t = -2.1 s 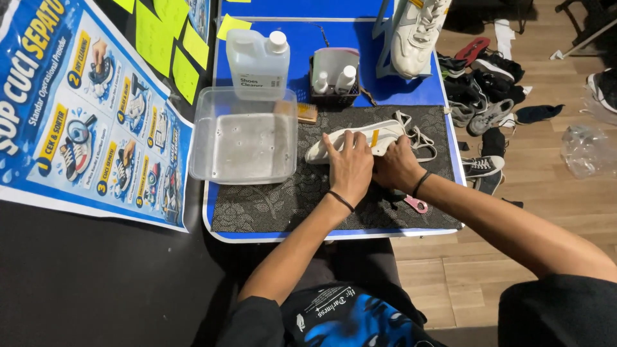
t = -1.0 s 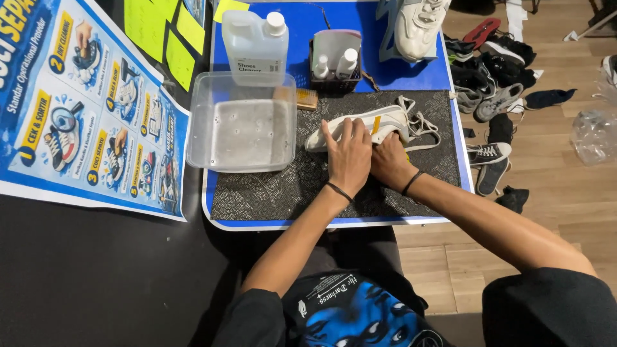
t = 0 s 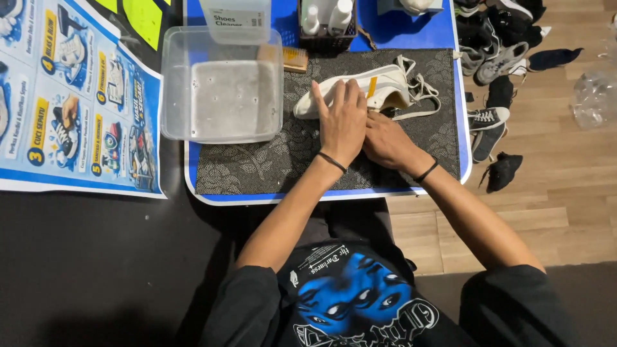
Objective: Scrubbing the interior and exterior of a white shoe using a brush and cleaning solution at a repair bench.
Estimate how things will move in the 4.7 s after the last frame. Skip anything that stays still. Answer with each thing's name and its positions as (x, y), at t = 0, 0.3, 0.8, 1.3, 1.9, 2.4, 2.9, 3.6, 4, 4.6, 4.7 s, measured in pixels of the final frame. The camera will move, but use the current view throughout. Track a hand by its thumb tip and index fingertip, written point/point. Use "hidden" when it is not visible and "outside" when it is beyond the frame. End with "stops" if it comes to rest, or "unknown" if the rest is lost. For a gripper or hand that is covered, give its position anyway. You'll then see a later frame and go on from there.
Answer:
white sneaker with yellow stripe: (355, 92) (355, 92) (355, 88) (354, 83) (352, 82) stops
black and yellow cloth: (371, 163) (368, 165) (395, 163) (383, 153) (377, 148) (375, 145) (368, 142) (365, 139) (362, 144) stops
left hand: (358, 107)/(361, 97) (360, 107)/(362, 97) (360, 102)/(360, 92) (358, 95)/(359, 87) (358, 94)/(357, 86) (361, 97)/(358, 84) (355, 88)/(354, 81) stops
right hand: (360, 140)/(355, 133) (369, 128)/(368, 120) (386, 114)/(384, 105) (381, 115)/(385, 87) (370, 110)/(383, 85) (366, 110)/(367, 92) (357, 103)/(372, 79) (350, 99)/(375, 86) (345, 105)/(362, 89) (343, 108)/(358, 87) (343, 105)/(360, 84)

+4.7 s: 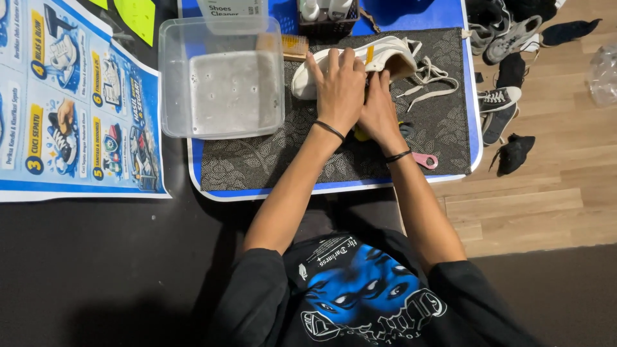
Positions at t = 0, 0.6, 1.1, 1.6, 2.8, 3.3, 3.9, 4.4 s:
white sneaker with yellow stripe: (354, 67) (355, 67) (355, 68) (356, 73) (354, 85) stops
black and yellow cloth: (366, 134) (366, 134) (381, 129) (377, 130) (372, 128) (366, 112) (370, 129) (380, 128)
left hand: (359, 76)/(357, 66) (358, 76)/(357, 67) (360, 77)/(359, 70) (363, 87)/(363, 80) (363, 110)/(363, 91) (349, 132)/(330, 105) (356, 133)/(326, 108) (352, 138)/(330, 111)
right hand: (347, 94)/(364, 70) (346, 99)/(361, 71) (367, 97)/(368, 77) (367, 124)/(368, 103) (360, 127)/(366, 106) (355, 121)/(361, 100) (360, 138)/(351, 112) (360, 144)/(348, 116)

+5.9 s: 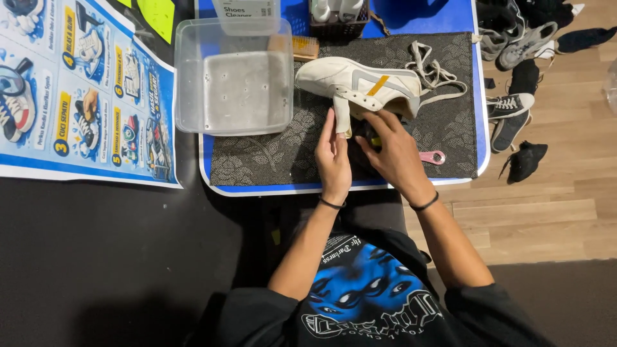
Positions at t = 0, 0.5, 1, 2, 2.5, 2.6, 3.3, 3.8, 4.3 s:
black and yellow cloth: (372, 138) (378, 133) (394, 137) (392, 137) (392, 138) (393, 140) (375, 143) stops
left hand: (341, 134)/(329, 110) (343, 134)/(333, 112) (339, 136)/(334, 112) (350, 134)/(332, 110) (349, 134)/(336, 111) (346, 137)/(335, 113) (367, 131)/(353, 107) (364, 133)/(360, 115) (358, 133)/(355, 105)
right hand: (358, 140)/(362, 113) (356, 130)/(356, 115) (358, 124)/(351, 112) (350, 142)/(339, 123) (346, 142)/(344, 116) (346, 141)/(347, 115) (375, 108)/(374, 105) (371, 106)/(375, 105) (362, 102)/(367, 105)

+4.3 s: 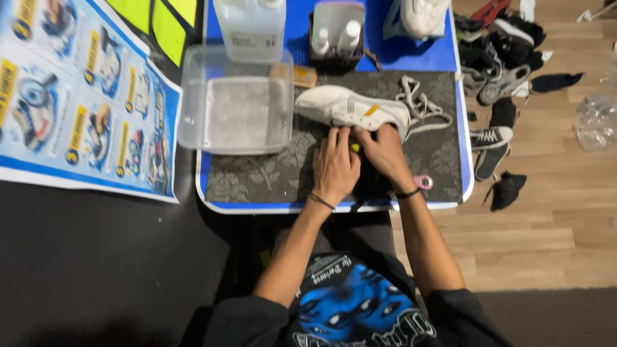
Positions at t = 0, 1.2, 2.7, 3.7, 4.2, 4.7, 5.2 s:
white sneaker with yellow stripe: (354, 110) (355, 108) (355, 118) (354, 111) (343, 138) (335, 143) (335, 144)
black and yellow cloth: (366, 169) (363, 166) (438, 136) (441, 143) stops
pink scrub brush: (419, 181) (419, 181) (419, 181) (419, 181) (419, 181) (394, 180) (399, 182)
left hand: (352, 155)/(350, 130) (349, 156)/(356, 133) (354, 139)/(352, 140) (361, 154)/(360, 146) (343, 138)/(336, 145) (333, 143)/(333, 140) (323, 148)/(324, 115)
right hand: (356, 127)/(361, 130) (371, 134)/(380, 131) (444, 132)/(461, 115) (399, 128)/(392, 106) (362, 174)/(358, 144) (384, 179)/(388, 154) (392, 186)/(397, 178)

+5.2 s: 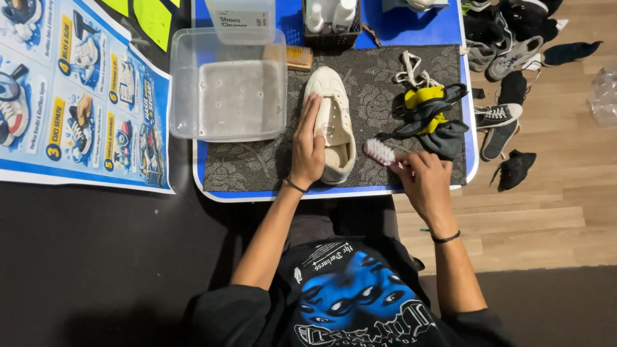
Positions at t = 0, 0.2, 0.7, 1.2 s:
white shoelace: (413, 69) (413, 69) (404, 70) (410, 22)
right hand: (391, 168)/(396, 160) (387, 160)/(392, 146) (410, 88)/(416, 67) (432, 24)/(440, 15)

